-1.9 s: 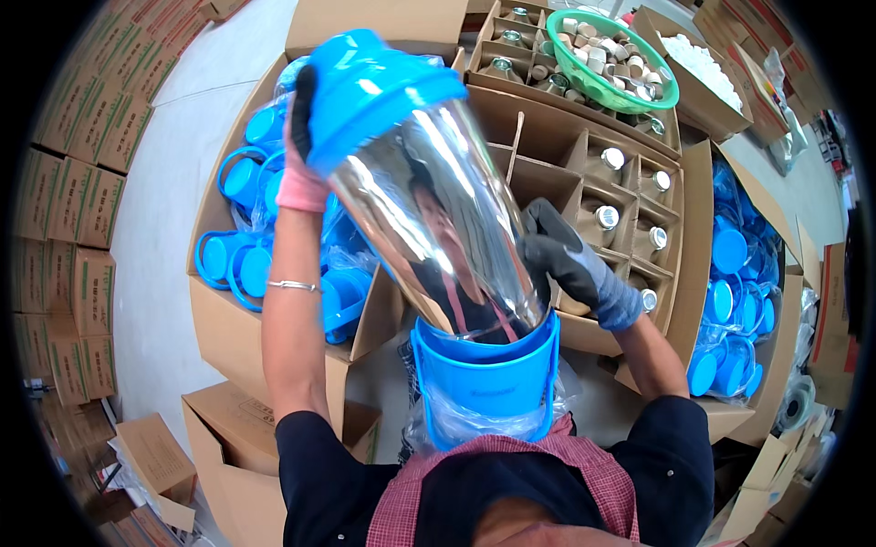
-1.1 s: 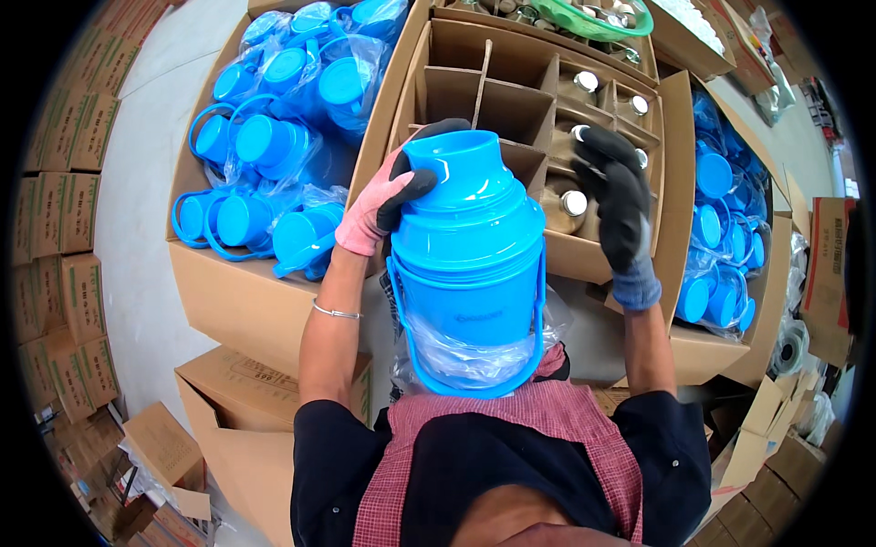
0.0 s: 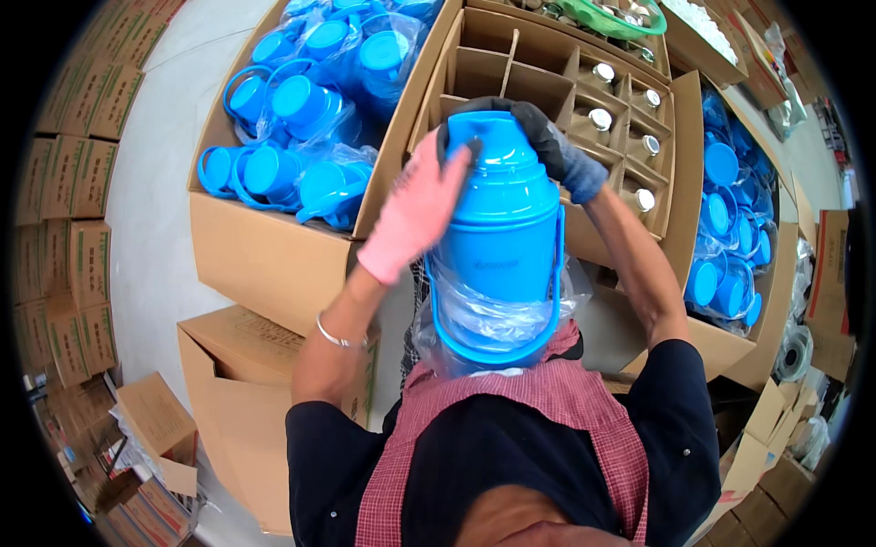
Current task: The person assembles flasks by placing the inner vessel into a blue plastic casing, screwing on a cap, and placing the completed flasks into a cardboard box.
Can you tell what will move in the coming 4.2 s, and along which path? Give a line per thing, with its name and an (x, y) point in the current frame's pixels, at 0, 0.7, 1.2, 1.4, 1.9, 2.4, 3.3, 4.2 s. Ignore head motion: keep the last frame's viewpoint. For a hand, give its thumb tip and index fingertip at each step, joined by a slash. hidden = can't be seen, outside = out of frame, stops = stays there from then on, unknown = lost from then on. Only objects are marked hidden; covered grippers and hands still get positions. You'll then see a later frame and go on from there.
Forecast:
blue flask casing with handle in plastic bag: (495, 280) (497, 288) (493, 288) (498, 297) (490, 298) (516, 368) (501, 426) (548, 351)
blue flask shoulder top with spout: (495, 171) (503, 187) (489, 187) (502, 198) (486, 183) (533, 255) (520, 368) (611, 286)
silver inner vessel: hidden hidden hidden hidden hidden (543, 172) (556, 334) hidden
left hand: (453, 181)/(447, 135) (470, 178)/(445, 152) (447, 180)/(447, 157) (483, 191)/(450, 160) (439, 191)/(438, 159) (459, 217)/(479, 201) (472, 259)/(483, 232) (579, 425)/(581, 376)
right hand: (515, 111)/(468, 114) (511, 145)/(474, 129) (471, 167)/(487, 116) (498, 172)/(495, 137) (550, 126)/(552, 77) (555, 296)/(531, 149) (578, 469)/(590, 431) (617, 242)/(609, 180)

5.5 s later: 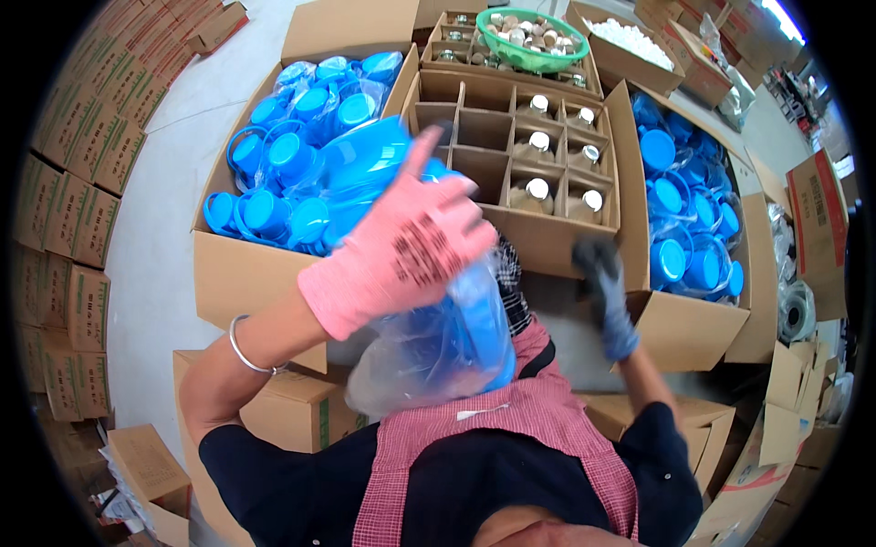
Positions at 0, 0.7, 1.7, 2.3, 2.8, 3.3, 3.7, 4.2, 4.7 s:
blue flask casing with handle in plastic bag: (438, 301) (507, 237) (498, 215) (502, 220) (371, 133) (306, 203) (272, 184) (335, 172) (335, 172)
blue flask shoulder top with spout: (367, 161) (375, 231) (372, 206) (372, 218) (374, 222) (281, 167) (266, 143) (340, 158) (340, 158)
silver inner vessel: hidden hidden hidden hidden hidden (281, 157) (309, 152) (340, 148) (340, 148)
left hand: (443, 255)/(462, 241) (419, 169)/(410, 149) (409, 150)/(398, 146) (430, 163)/(419, 137) (328, 197)/(332, 187) (317, 212)/(327, 202) (275, 206)/(276, 202) (276, 142)/(283, 129) (305, 203)/(312, 188)
right hand: (580, 254)/(578, 254) (586, 267)/(591, 241) (615, 260)/(614, 241) (606, 233)/(601, 218) (406, 215)/(413, 166) (285, 181)/(259, 133) (259, 144)/(259, 115) (322, 240)/(310, 220) (676, 238)/(705, 238)

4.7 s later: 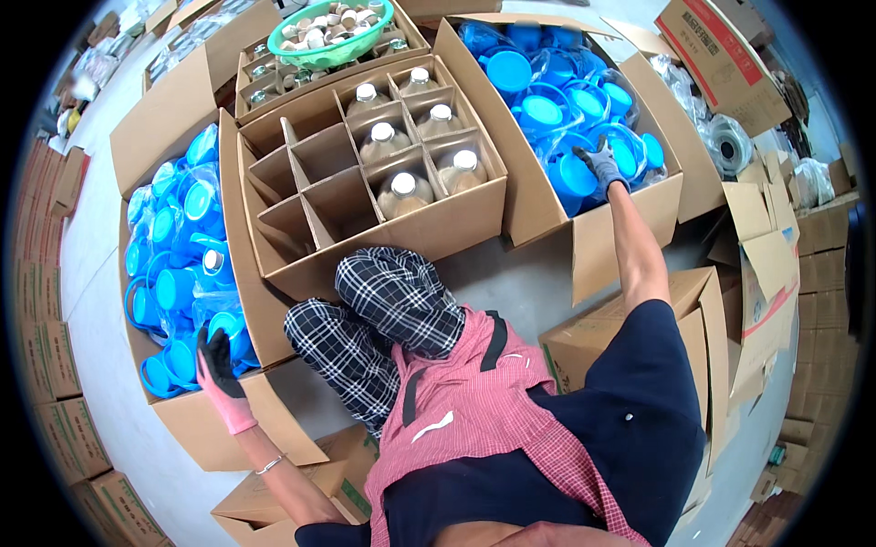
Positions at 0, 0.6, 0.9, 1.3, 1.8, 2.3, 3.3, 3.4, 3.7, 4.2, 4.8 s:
blue flask casing with handle in plastic bag: (575, 185) (638, 143) (565, 186) (404, 320) (378, 332) (400, 324) stops
blue flask shoulder top with spout: hidden hidden hidden (335, 274) (311, 285) (283, 277) stops
blue cup cap: (575, 175) (695, 92) (582, 111) (282, 238) (257, 250) (189, 271) (197, 266) (198, 263) (205, 264) stops
left hand: (205, 350)/(203, 329) (244, 279)/(250, 254) (284, 179)/(308, 131) (390, 410)/(383, 390) (217, 261)/(236, 218) (207, 288)/(188, 282) (143, 282)/(128, 295) (148, 280)/(130, 290) (178, 320)/(159, 311) (228, 270)/(229, 240) (239, 264)/(254, 245)
right hand: (570, 147)/(600, 130) (675, 58)/(663, 24) unknown

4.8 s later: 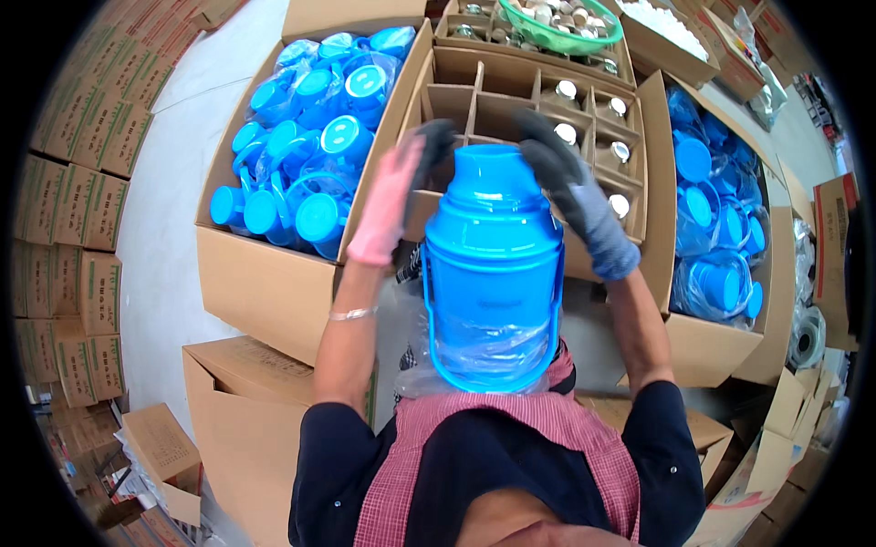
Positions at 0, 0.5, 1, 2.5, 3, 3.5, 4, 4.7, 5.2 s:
blue flask shoulder top with spout: (493, 202) (493, 202) (487, 148) (540, 46) (580, 87) (554, 76) (385, 7) outside (501, 83)
silver inner vessel: (562, 196) (562, 196) (554, 197) (558, 126) (575, 82) (549, 115) (501, 66) (487, 108) (506, 166)
left hand: (419, 159)/(438, 151) (408, 163)/(421, 140) (492, 203)/(476, 122) (518, 36)/(480, 5) (590, 118)/(560, 25) (552, 92)/(505, 17) (375, 16)/outside outside (469, 44)/(488, 51)
right hand: (520, 173)/(515, 126) (541, 184)/(541, 149) (543, 203)/(548, 171) (608, 60)/(622, 35) (614, 91)/(612, 75) (566, 120)/(555, 115) (563, 145)/(570, 99) (565, 178)/(553, 154) (542, 197)/(564, 151)

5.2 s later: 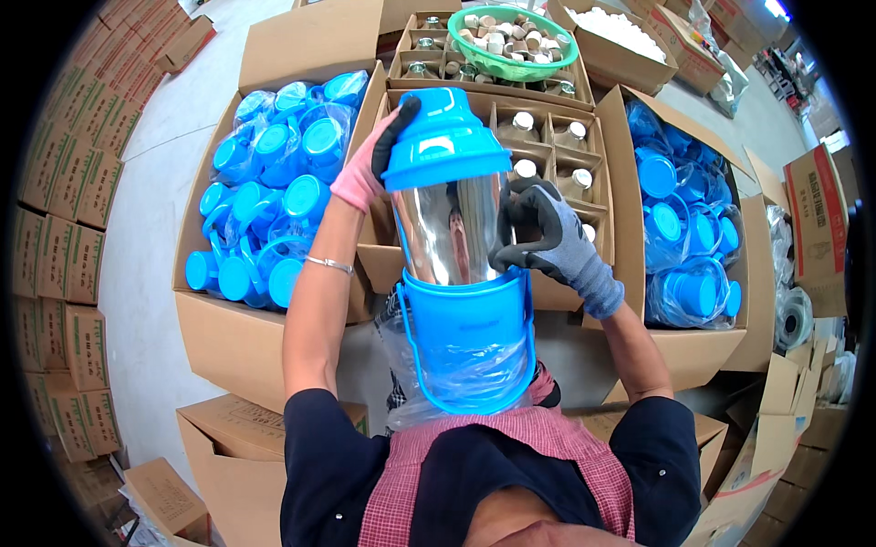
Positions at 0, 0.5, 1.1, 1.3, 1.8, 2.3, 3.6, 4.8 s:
blue flask casing with handle in plastic bag: (468, 342) (467, 344) (470, 359) (459, 355) (453, 379) (474, 456) (521, 389) (483, 417)
blue flask shoulder top with spout: (442, 139) (459, 238) (468, 270) (445, 271) (438, 285) (501, 429) (577, 337) (493, 359)
silver inner vessel: (454, 230) hidden hidden hidden (429, 231) (526, 390) hidden hidden
left hand: (404, 105)/(426, 104) (433, 204)/(441, 193) (445, 260)/(424, 233) (393, 248)/(416, 242) (412, 256)/(439, 246) (454, 302)/(467, 289) (493, 421)/(493, 388) (539, 435)/(549, 425)
right hand: (493, 259)/(511, 206) (547, 209)/(535, 197) (473, 237)/(450, 214) (436, 250)/(440, 220) (460, 327)/(459, 249) (538, 516)/(481, 479) (578, 308)/(561, 254) (473, 349)/(457, 285)

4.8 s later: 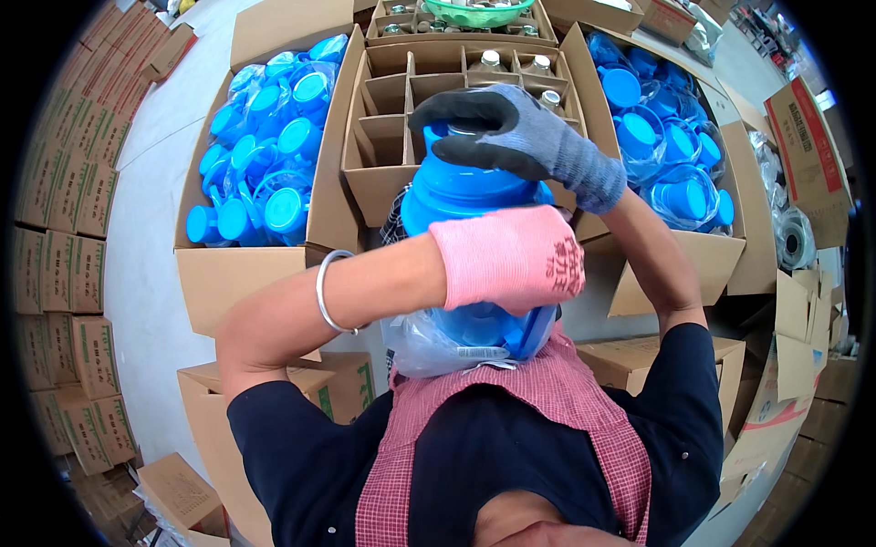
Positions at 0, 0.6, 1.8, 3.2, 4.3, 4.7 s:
blue flask casing with handle in plastic bag: (479, 301) (455, 241) (541, 218) (649, 158) (642, 213) (636, 210)
blue flask shoulder top with spout: (468, 178) (343, 121) (413, 167) (558, 187) (651, 202) (644, 196)
left hand: (536, 283)/(543, 267) (472, 161)/(480, 127) (450, 154)/(444, 128) (603, 111)/(594, 109) (536, 194)/(537, 175) (560, 207)/(560, 186)
right hand: (444, 155)/(428, 116) (543, 180)/(533, 133) (624, 242)/(621, 214) (609, 238)/(621, 172) (667, 218)/(674, 214) (623, 117)/(629, 98)

